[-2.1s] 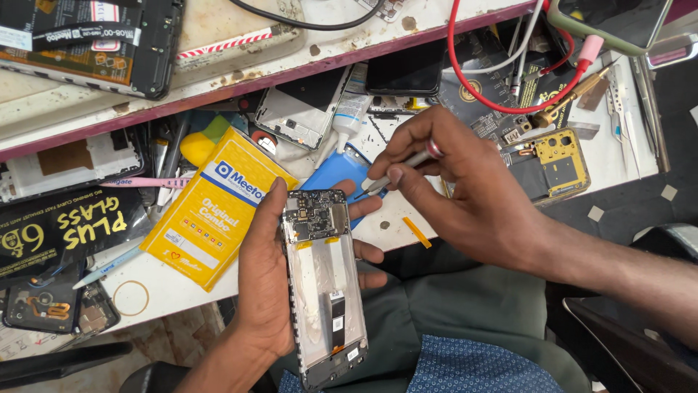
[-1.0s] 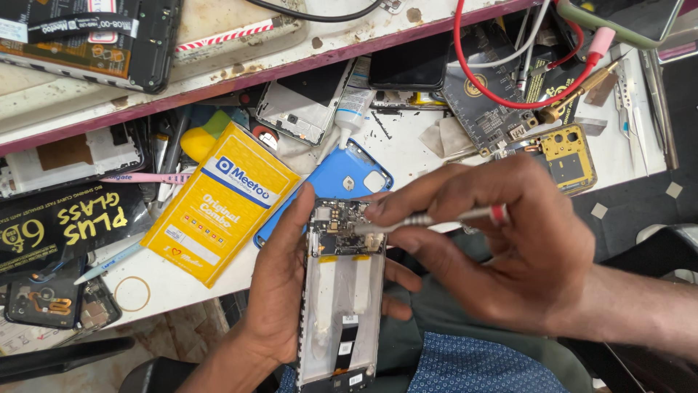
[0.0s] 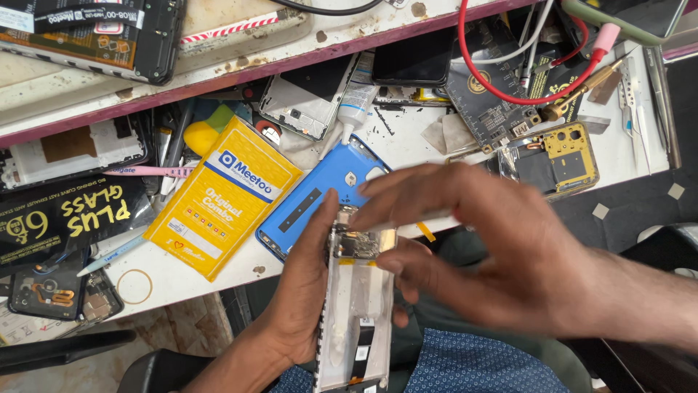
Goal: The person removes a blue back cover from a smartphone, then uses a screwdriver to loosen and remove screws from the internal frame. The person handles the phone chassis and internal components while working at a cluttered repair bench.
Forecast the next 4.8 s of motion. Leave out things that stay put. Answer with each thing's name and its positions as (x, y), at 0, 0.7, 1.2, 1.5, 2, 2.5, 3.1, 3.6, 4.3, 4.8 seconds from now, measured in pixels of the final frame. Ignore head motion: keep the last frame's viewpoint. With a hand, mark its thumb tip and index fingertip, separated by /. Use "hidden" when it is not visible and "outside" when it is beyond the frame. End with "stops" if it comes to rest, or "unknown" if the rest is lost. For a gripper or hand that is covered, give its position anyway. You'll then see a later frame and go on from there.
open smartphone chassis with circuit board: (358, 303) (361, 307) (360, 305) (360, 304) (360, 303) (358, 302) (357, 301) (356, 302) (336, 293) (329, 292)
silver precision screwdriver with red cap: (417, 217) (412, 198) (418, 199) (429, 205) (426, 207) (405, 210) (413, 201) (413, 201) (412, 176) (398, 180)
left hand: (323, 195)/(411, 240) (333, 201)/(412, 225) (334, 199)/(415, 227) (331, 197)/(412, 229) (329, 198)/(411, 231) (328, 193)/(410, 239) (328, 194)/(409, 227) (328, 193)/(409, 228) (281, 188)/(355, 195) (280, 188)/(354, 193)
right hand: (401, 248)/(405, 212) (418, 215)/(402, 164) (412, 217)/(410, 175) (419, 219)/(429, 185) (411, 227)/(423, 188) (412, 232)/(401, 187) (415, 218)/(410, 179) (416, 217)/(414, 178) (421, 184)/(419, 149) (399, 193)/(392, 160)

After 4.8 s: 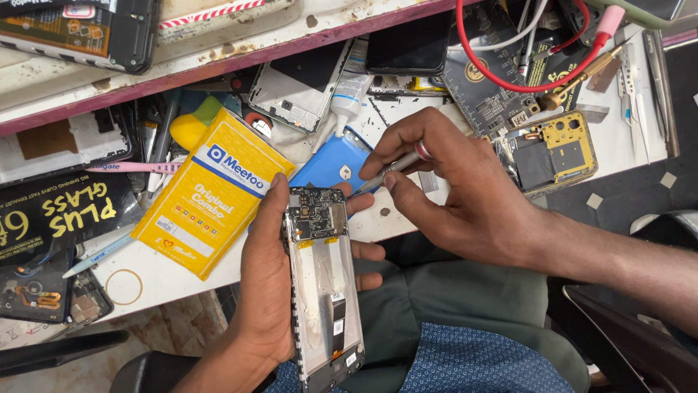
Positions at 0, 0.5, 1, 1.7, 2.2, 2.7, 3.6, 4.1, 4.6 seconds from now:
open smartphone chassis with circuit board: (324, 286) (323, 286) (343, 292) (351, 300) (357, 304) (356, 303) (352, 300) (340, 290) (330, 285)
silver precision screwdriver with red cap: (393, 169) (400, 159) (418, 180) (418, 179) (417, 177) (420, 181) (414, 180) (426, 161) (404, 162)
left hand: (269, 180)/(348, 184) (268, 181)/(342, 188) (299, 184)/(390, 194) (322, 189)/(405, 237) (329, 193)/(417, 223) (328, 191)/(417, 222) (327, 193)/(413, 218) (290, 181)/(368, 188) (269, 182)/(358, 186)
right hand: (394, 183)/(385, 149) (406, 169)/(403, 132) (414, 189)/(427, 157) (408, 232)/(416, 216) (412, 200)/(399, 159) (404, 204)/(404, 158) (413, 200)/(407, 165) (414, 174)/(416, 143) (391, 176)/(389, 151)

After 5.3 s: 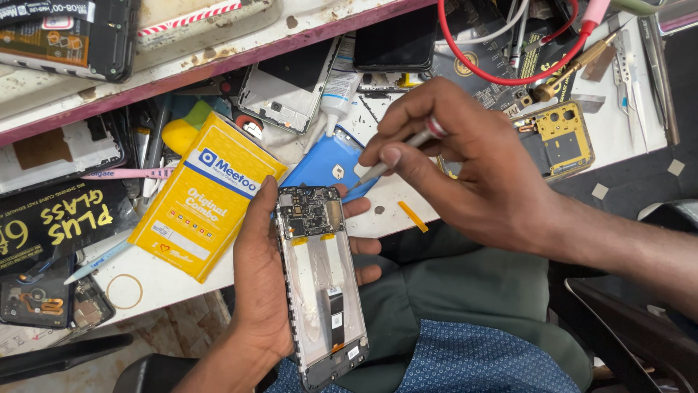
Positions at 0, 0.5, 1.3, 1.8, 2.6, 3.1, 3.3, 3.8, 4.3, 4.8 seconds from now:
open smartphone chassis with circuit board: (322, 285) (336, 290) (334, 288) (258, 265) (286, 265) (326, 286) (326, 283) (344, 273) (352, 272) (346, 266)
silver precision screwdriver with red cap: (393, 160) (386, 176) (382, 162) (392, 142) (391, 161) (378, 171) (396, 166) (412, 277) (419, 281) (421, 281)
left hand: (258, 182)/(342, 192) (283, 185)/(381, 196) (272, 183)/(374, 195) (183, 163)/(276, 171) (219, 165)/(318, 174) (269, 173)/(383, 187) (266, 176)/(374, 187) (291, 207)/(349, 182) (301, 212)/(354, 174) (284, 209)/(342, 171)
right hand: (390, 155)/(390, 132) (392, 166)/(391, 149) (397, 133)/(389, 136) (400, 116)/(400, 116) (391, 156)/(397, 127) (389, 163)/(392, 140) (399, 148)/(391, 135) (346, 260)/(344, 259) (355, 270)/(362, 271) (347, 265)/(354, 268)

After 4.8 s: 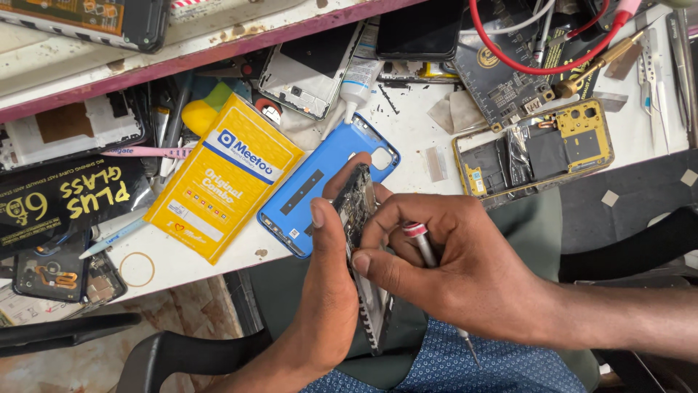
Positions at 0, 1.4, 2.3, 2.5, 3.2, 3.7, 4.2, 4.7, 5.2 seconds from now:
open smartphone chassis with circuit board: (365, 267) (310, 257) (294, 250) (297, 247) (331, 258) (340, 276) (337, 275) (345, 282) (349, 281)
silver precision screwdriver with red cap: (443, 288) (431, 185) (394, 177) (394, 175) (452, 167) (452, 188) (513, 194) (528, 181) (505, 187)
left hand: (307, 206)/(363, 168) (230, 155)/(324, 160) (207, 137)/(313, 144) (212, 136)/(315, 143) (253, 151)/(373, 169) (274, 171)/(386, 203) (259, 159)/(378, 145) (269, 172)/(387, 162) (276, 174)/(387, 163)
right hand: (366, 266)/(373, 270) (396, 206)/(394, 200) (378, 195)/(377, 183) (376, 189)/(376, 177) (382, 212)/(372, 147) (383, 235)/(375, 174) (551, 65)/(510, 90) (484, 187)/(552, 104) (468, 186)/(541, 131)

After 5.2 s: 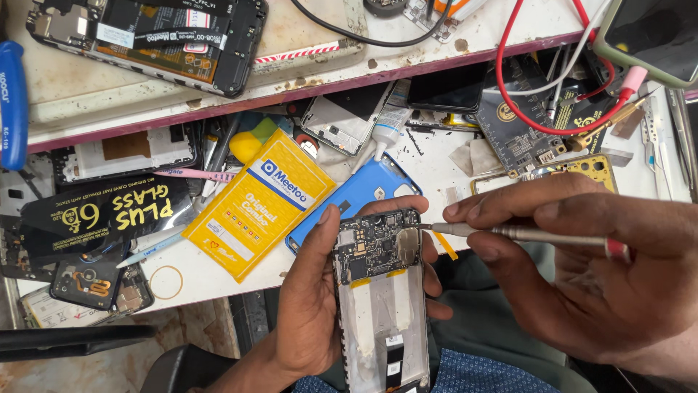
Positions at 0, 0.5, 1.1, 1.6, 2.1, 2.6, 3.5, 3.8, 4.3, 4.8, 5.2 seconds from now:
open smartphone chassis with circuit board: (382, 306) (383, 303) (378, 304) (380, 308) (381, 308) (373, 303) (355, 309) (352, 308) (352, 309) (342, 309) (340, 309)
silver precision screwdriver with red cap: (526, 234) (524, 234) (508, 215) (494, 198) (484, 197) (469, 188) (422, 184) (421, 186) (418, 187) (412, 188) (412, 190)
left hand: (324, 207)/(418, 204) (327, 206)/(419, 201) (330, 204)/(417, 209) (334, 206)/(417, 217) (334, 209)/(414, 219) (325, 203)/(404, 213) (304, 215)/(371, 226) (304, 217)/(368, 226) (303, 213)/(368, 225) (298, 211)/(359, 211) (298, 210)/(362, 215)
right hand: (493, 230)/(556, 192) (492, 229)/(548, 196) (481, 241)/(501, 219) (469, 212)/(486, 177) (465, 214)/(469, 165) (470, 208)/(462, 159) (415, 199)/(413, 162) (417, 201)/(416, 161) (416, 201)/(413, 162) (409, 199)/(406, 166) (408, 200)/(406, 167)

